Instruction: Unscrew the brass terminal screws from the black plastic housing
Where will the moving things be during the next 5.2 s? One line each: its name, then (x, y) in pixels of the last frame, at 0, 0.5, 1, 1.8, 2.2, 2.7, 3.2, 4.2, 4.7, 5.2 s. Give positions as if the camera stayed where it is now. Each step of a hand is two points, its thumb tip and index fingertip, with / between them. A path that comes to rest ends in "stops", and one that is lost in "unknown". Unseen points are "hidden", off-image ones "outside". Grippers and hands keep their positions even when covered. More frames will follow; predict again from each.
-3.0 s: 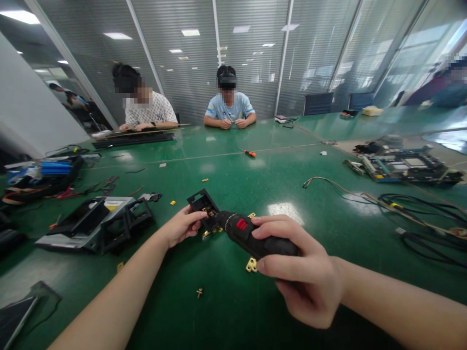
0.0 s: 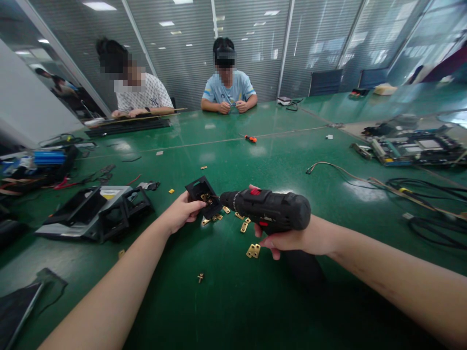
black and red cordless drill: (269, 208) (269, 209) (269, 209) (269, 209) (270, 209) (270, 209) (271, 208) (268, 211) (265, 215) (263, 217)
right hand: (267, 252)/(247, 196) (269, 248)/(261, 237) (268, 246)/(260, 233) (268, 249)/(251, 231) (268, 249)/(266, 238) (268, 248)/(261, 237) (269, 249)/(260, 235) (266, 250)/(241, 213) (264, 254)/(241, 203) (261, 255)/(244, 198)

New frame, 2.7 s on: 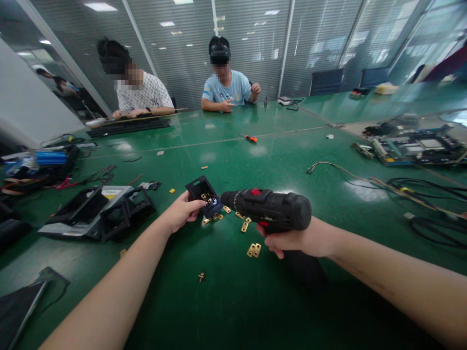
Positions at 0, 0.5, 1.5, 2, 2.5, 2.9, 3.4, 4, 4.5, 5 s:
black and red cordless drill: (271, 208) (271, 208) (269, 211) (266, 214) (264, 217) stops
right hand: (268, 248)/(261, 236) (269, 248)/(260, 235) (267, 249)/(242, 212) (265, 253)/(241, 203) (262, 254)/(244, 198) (262, 256)/(245, 198) stops

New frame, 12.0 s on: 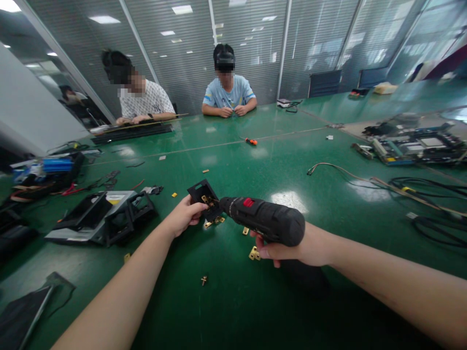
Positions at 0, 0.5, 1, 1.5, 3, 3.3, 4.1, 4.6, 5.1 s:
right hand: (258, 260)/(238, 217) (259, 259)/(237, 213) (259, 259)/(237, 219) (259, 258)/(239, 223) (257, 257)/(243, 229) stops

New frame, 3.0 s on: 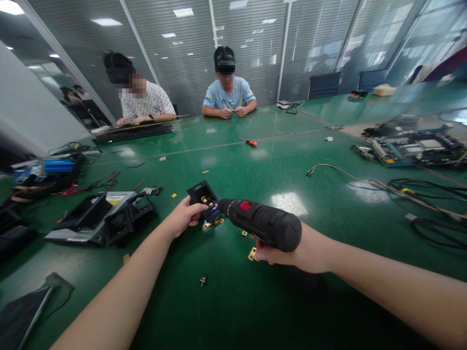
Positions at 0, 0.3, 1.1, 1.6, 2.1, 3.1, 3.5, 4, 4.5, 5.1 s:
right hand: (256, 259)/(242, 230) (254, 261)/(242, 233) (255, 260)/(242, 234) (255, 260)/(242, 233) (255, 260)/(241, 233) (256, 257)/(250, 241) (254, 262)/(245, 237) (273, 278)/(249, 248) (271, 275)/(254, 257) (272, 277)/(258, 254)

